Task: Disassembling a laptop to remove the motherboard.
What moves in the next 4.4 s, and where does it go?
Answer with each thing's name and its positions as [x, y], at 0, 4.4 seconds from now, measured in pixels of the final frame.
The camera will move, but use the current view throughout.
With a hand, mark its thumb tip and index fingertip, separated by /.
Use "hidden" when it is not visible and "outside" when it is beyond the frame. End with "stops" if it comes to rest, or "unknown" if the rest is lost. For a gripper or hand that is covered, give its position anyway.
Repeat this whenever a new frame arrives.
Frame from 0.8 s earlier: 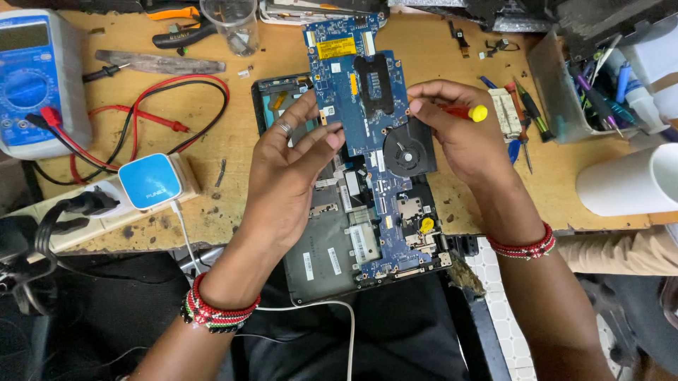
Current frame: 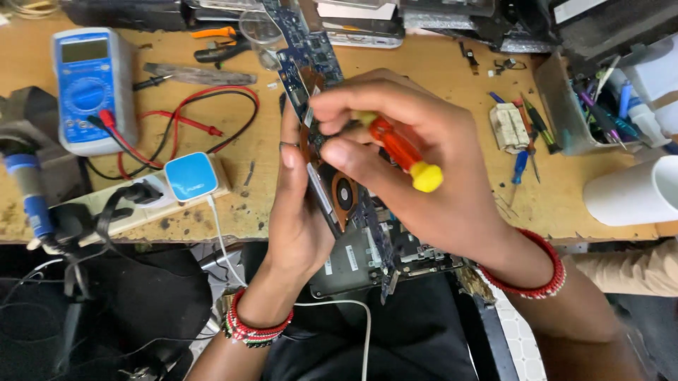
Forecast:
blue laptop motherboard with fan: [328, 148] [205, 181]
red screwdriver with yellow cap: [392, 143] [485, 287]
left hand: [284, 151]/[319, 105] [52, 240]/[218, 122]
right hand: [332, 150]/[320, 104] [472, 272]/[479, 266]

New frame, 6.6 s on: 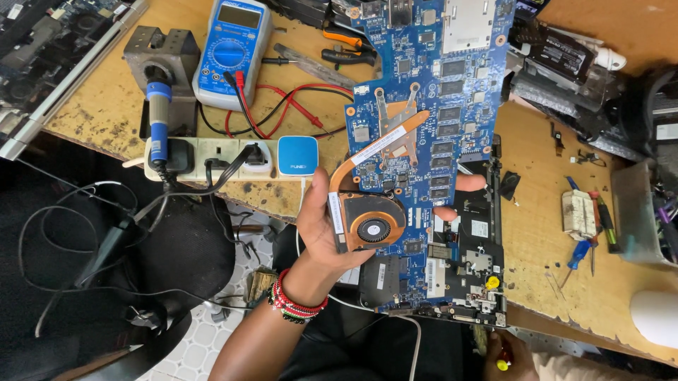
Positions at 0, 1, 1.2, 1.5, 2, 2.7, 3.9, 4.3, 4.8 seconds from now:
blue laptop motherboard with fan: [422, 159] [395, 151] [409, 144] [437, 116] [420, 134] [421, 134] [427, 135] [416, 121] [408, 115]
red screwdriver with yellow cap: [503, 355] [503, 354] [503, 355] [504, 355] [507, 355] [509, 354] [511, 355] outside [649, 170]
left hand: [308, 160]/[415, 116] [305, 141]/[356, 127] [318, 137]/[363, 121] [382, 161]/[379, 129] [400, 182]/[389, 155] [402, 182]/[394, 151] [404, 184]/[392, 157] [401, 179]/[389, 161] [395, 174]/[385, 155]
right hand: [493, 336]/[500, 333] [497, 332]/[503, 328] [497, 333]/[501, 328] [499, 334]/[505, 330] [505, 338]/[506, 331] [505, 336]/[507, 331] [506, 336]/[509, 330] [556, 346]/[554, 343] [655, 127]/[648, 114]

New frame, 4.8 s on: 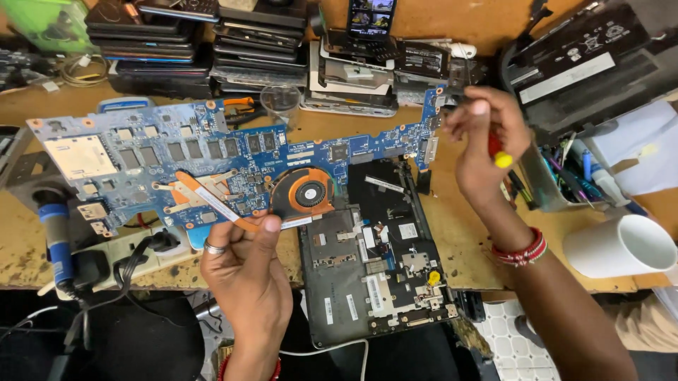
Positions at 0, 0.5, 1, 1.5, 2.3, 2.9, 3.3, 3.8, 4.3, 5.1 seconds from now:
blue laptop motherboard with fan: [262, 166] [276, 161] [302, 162] [317, 165] [314, 165] [319, 163] [324, 163] [330, 164] [331, 164] [324, 168]
red screwdriver with yellow cap: [494, 144] [458, 165] [467, 188] [463, 203] [449, 196] [449, 198] [447, 196] [445, 194] [447, 194] [452, 199]
left hand: [270, 223]/[254, 209] [278, 214]/[264, 201] [293, 216]/[282, 211] [305, 219]/[294, 212] [300, 214]/[288, 213] [305, 213]/[295, 207] [306, 216]/[296, 207] [308, 219]/[296, 206] [308, 220]/[297, 209] [308, 223]/[297, 217]
right hand: [480, 108]/[474, 97] [440, 145]/[422, 146] [442, 154]/[425, 162] [443, 161]/[425, 173] [426, 161]/[412, 171] stops

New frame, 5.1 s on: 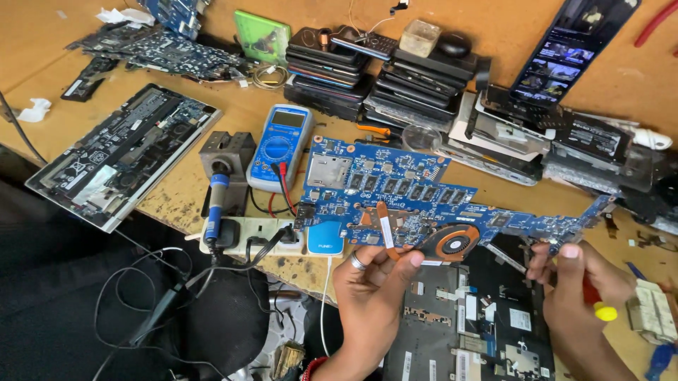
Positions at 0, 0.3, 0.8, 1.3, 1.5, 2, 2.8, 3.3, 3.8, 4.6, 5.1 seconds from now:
red screwdriver with yellow cap: [590, 292] [592, 293] [592, 292] [594, 294] [593, 293] [592, 292] [594, 297] [597, 301] [596, 300] [590, 292] [570, 281]
left hand: [416, 261]/[408, 251] [417, 259]/[410, 252] [418, 262]/[411, 254] [419, 262]/[412, 254] [419, 263]/[412, 255] [416, 263]/[409, 255] [413, 263]/[405, 253] [414, 262]/[407, 250] [413, 262]/[406, 253] [406, 259]/[398, 250] [399, 246]/[387, 216]
right hand: [567, 241]/[542, 247] [568, 238]/[544, 247] [567, 239]/[544, 245] [570, 241]/[546, 246] [569, 241]/[544, 246] [565, 239]/[543, 248] [575, 247]/[549, 251] [571, 255]/[549, 251] [563, 260]/[538, 256] [565, 249]/[553, 238] [580, 271]/[519, 268]

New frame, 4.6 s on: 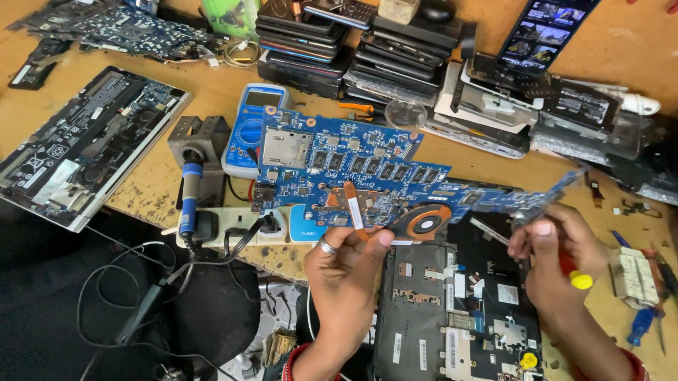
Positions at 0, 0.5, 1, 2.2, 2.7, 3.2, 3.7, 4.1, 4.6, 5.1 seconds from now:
blue laptop motherboard with fan: [414, 193] [416, 193] [473, 248] [537, 193] [518, 183] [522, 192] [517, 191] [499, 203] [486, 212] [427, 193]
red screwdriver with yellow cap: [567, 264] [547, 254] [544, 263] [632, 228] [608, 236] [614, 242] [606, 242] [592, 252] [586, 258] [569, 245]
left hand: [385, 241]/[377, 233] [378, 229]/[365, 199] [416, 240]/[420, 223] [414, 229]/[438, 215] [381, 219]/[383, 210] [370, 222]/[391, 210] [419, 256]/[403, 205] [403, 252]/[396, 212] [405, 245]/[408, 204] [346, 223]/[345, 185]
right hand: [542, 223]/[531, 212] [557, 244]/[499, 244] [529, 266]/[488, 261] [609, 189]/[593, 186] [580, 218]/[576, 190] [574, 227]/[585, 182] [566, 228]/[583, 185] [552, 248]/[544, 193] [545, 263]/[534, 212] [560, 249]/[528, 221]

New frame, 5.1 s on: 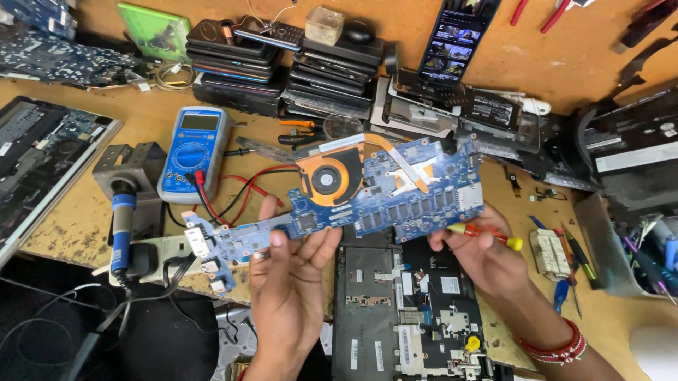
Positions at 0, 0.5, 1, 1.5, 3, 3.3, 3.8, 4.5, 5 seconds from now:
blue laptop motherboard with fan: [358, 198] [341, 210] [344, 216] [347, 217] [347, 224] [348, 225] [346, 227] [344, 226] [336, 218]
red screwdriver with yellow cap: [486, 234] [483, 268] [481, 272] [482, 274] stops
left hand: [278, 237]/[277, 197] [256, 230]/[260, 197] [258, 234]/[264, 203] [260, 234]/[268, 204] [259, 237]/[269, 211] [260, 238]/[270, 212] [259, 237]/[271, 215] [257, 236]/[270, 217] [255, 232]/[267, 210]
right hand: [479, 238]/[451, 216] [457, 238]/[452, 241] [453, 241]/[449, 241] [454, 240]/[450, 237] [454, 243]/[448, 238] [453, 242]/[447, 239] [452, 244]/[446, 239] [449, 245]/[445, 245] [448, 252]/[451, 250]

